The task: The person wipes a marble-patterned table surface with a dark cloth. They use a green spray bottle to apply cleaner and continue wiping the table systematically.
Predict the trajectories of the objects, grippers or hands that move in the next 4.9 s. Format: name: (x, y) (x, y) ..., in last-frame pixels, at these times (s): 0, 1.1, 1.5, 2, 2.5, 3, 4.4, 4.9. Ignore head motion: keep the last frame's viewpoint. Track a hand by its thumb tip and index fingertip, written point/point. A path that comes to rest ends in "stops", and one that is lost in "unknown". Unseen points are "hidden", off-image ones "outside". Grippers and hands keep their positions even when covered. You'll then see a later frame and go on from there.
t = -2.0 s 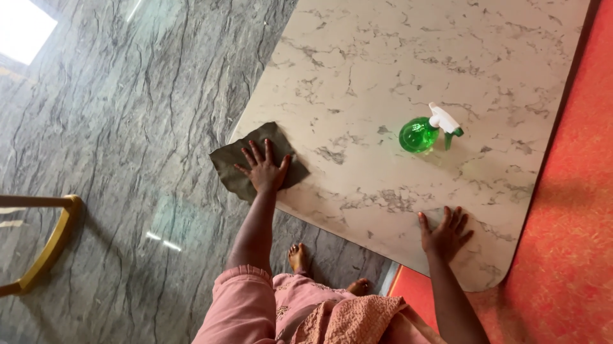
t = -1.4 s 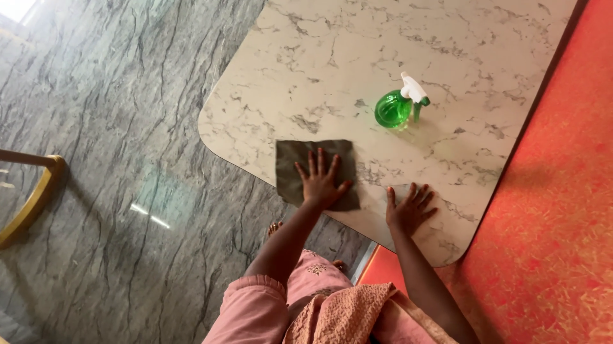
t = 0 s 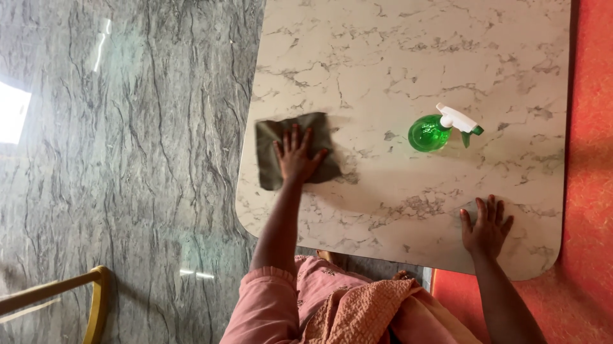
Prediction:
dark olive cloth: (295, 150) (408, 206) (414, 214) (311, 198) (268, 196) (295, 212) (376, 178) (360, 122)
left hand: (327, 152)/(308, 126) (450, 207)/(425, 179) (452, 232)/(441, 198) (346, 207)/(329, 177) (291, 193)/(269, 174) (332, 207)/(306, 186) (409, 202)/(404, 167) (392, 140)/(384, 107)
right hand: (462, 210)/(479, 196) (460, 224)/(479, 204) (454, 218)/(475, 198) (460, 200)/(483, 184) (467, 194)/(497, 182) (454, 204)/(483, 190) (459, 214)/(484, 201) (459, 213)/(485, 203)

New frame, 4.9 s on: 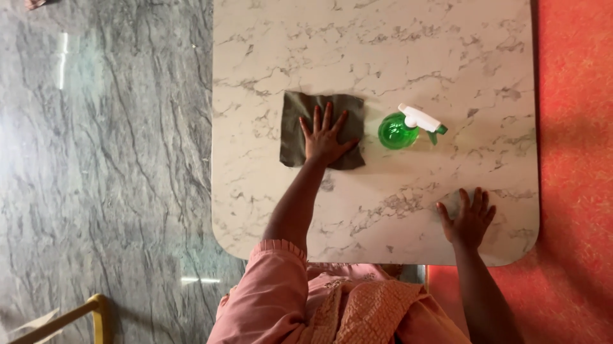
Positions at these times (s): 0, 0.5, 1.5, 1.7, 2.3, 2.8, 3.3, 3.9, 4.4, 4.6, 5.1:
dark olive cloth: (322, 130) (322, 113) (341, 217) (329, 208) (310, 154) (306, 137) (305, 180) (307, 218) (293, 183) (292, 158) (289, 131)
left hand: (357, 143)/(344, 111) (358, 120)/(341, 91) (380, 229)/(363, 197) (369, 220)/(350, 187) (348, 158)/(327, 129) (344, 137)/(323, 111) (340, 175)/(316, 153) (341, 210)/(316, 190) (328, 175)/(302, 155) (327, 151)/(302, 130) (322, 123)/(297, 104)
right hand: (438, 205)/(463, 190) (442, 204)/(467, 188) (408, 195)/(417, 183) (382, 190)/(387, 177) (373, 186)/(379, 170) (372, 189)/(378, 171) (363, 191)/(370, 173) (359, 193)/(367, 173) (361, 193)/(368, 175) (368, 188)/(375, 170) (373, 182)/(380, 164)

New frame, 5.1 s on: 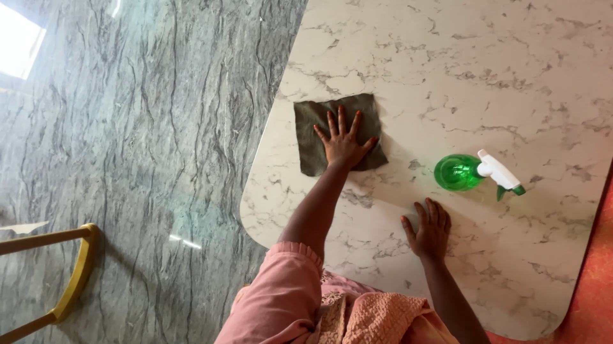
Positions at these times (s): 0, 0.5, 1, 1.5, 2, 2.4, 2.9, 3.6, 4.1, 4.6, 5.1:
dark olive cloth: (339, 135) (334, 181) (313, 224) (303, 188) (303, 129) (308, 121) (289, 173) (278, 198) (293, 222) (347, 249) (367, 257)
left hand: (376, 140)/(358, 112) (370, 190)/(353, 160) (351, 235)/(329, 202) (340, 194)/(321, 163) (339, 134)/(319, 105) (340, 124)/(320, 97) (319, 177)/(301, 151) (302, 199)/(284, 175) (323, 215)/(299, 194) (380, 245)/(355, 220) (400, 257)/(378, 230)
right hand: (404, 217)/(418, 203) (403, 207)/(417, 192) (390, 210)/(393, 192) (398, 216)/(399, 200) (401, 221)/(406, 200) (403, 219)/(408, 199) (404, 211)/(409, 191) (449, 256)/(475, 239) (445, 268)/(473, 250) (445, 277)/(473, 257) (446, 280)/(467, 259)

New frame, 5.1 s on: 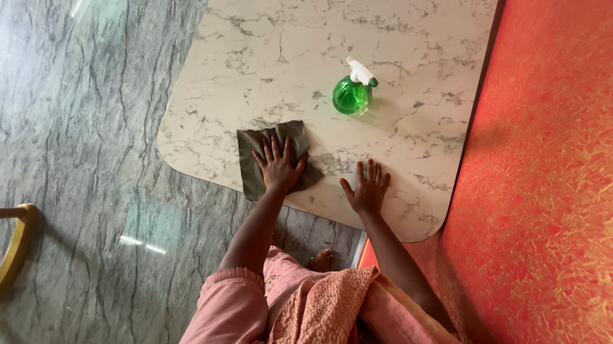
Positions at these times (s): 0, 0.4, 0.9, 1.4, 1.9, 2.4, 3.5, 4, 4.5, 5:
dark olive cloth: (277, 160) (278, 155) (288, 142) (307, 124) (268, 86) (218, 105) (355, 192) (373, 204) (392, 210) (413, 174)
left hand: (304, 159)/(287, 137) (306, 156)/(290, 132) (316, 148)/(305, 122) (329, 142)/(329, 113) (294, 95)/(286, 69) (245, 97)/(223, 80) (373, 208)/(373, 179) (336, 184)/(338, 172) (340, 182)/(345, 166) (356, 161)/(359, 140)
right hand: (343, 180)/(361, 163) (342, 180)/(361, 161) (345, 180)/(364, 159) (349, 178)/(368, 161) (352, 176)/(371, 161) (350, 173)/(370, 157) (357, 197)/(371, 178) (361, 203)/(383, 191) (378, 208)/(406, 197) (400, 173)/(428, 161)

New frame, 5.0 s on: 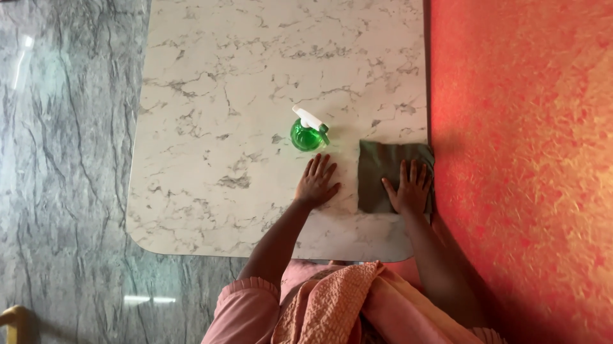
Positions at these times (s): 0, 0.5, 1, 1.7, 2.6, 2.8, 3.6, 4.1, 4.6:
dark olive cloth: (396, 178) (394, 110) (353, 103) (358, 163) (264, 177) (264, 175) (262, 180) (265, 184) (286, 195)
green spray bottle: (308, 131) (308, 131) (308, 131) (308, 131) (308, 131) (316, 110) (343, 131) (394, 188) (424, 207)
left hand: (339, 184)/(334, 163) (341, 176)/(335, 156) (341, 177)/(334, 150) (345, 181)/(343, 165) (272, 198)/(266, 174) (274, 197)/(265, 171) (274, 201)/(265, 174) (281, 204)/(269, 178) (299, 216)/(291, 191)
right hand: (384, 181)/(405, 161) (377, 115)/(400, 94) (335, 117)/(351, 88) (346, 180)/(356, 152) (289, 128)/(291, 115) (299, 132)/(303, 121) (324, 141)/(360, 127) (374, 198)/(405, 182) (403, 220)/(433, 211)

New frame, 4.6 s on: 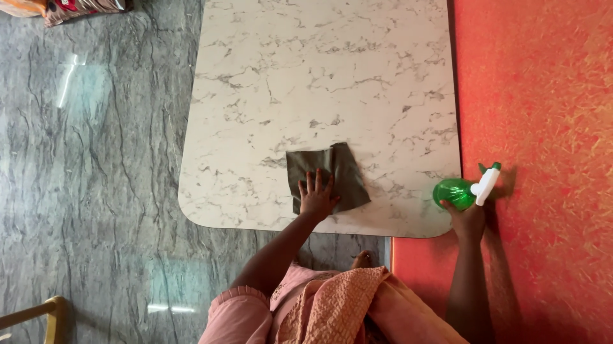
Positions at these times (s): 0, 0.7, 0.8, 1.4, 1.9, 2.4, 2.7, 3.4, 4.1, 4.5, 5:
dark olive cloth: (327, 179) (325, 171) (322, 166) (250, 146) (245, 104) (241, 63) (240, 48) (288, 47) (413, 85) (395, 81) (324, 106)
left hand: (339, 198)/(331, 175) (339, 191)/(329, 164) (336, 187)/(324, 159) (269, 162)/(249, 142) (266, 116)/(249, 98) (261, 78)/(246, 59) (258, 66)/(245, 46) (305, 66)/(293, 45) (417, 109)/(426, 88) (397, 105)/(402, 80) (335, 125)/(329, 101)
right hand: (442, 201)/(473, 193) (401, 218)/(419, 215) (385, 212)/(400, 208) (359, 121)/(371, 114) (358, 118)/(373, 106) (347, 116)/(363, 104) (342, 113)/(358, 102) (339, 114)/(357, 102) (343, 128)/(358, 117) (352, 129)/(365, 117) (354, 129)/(369, 120)

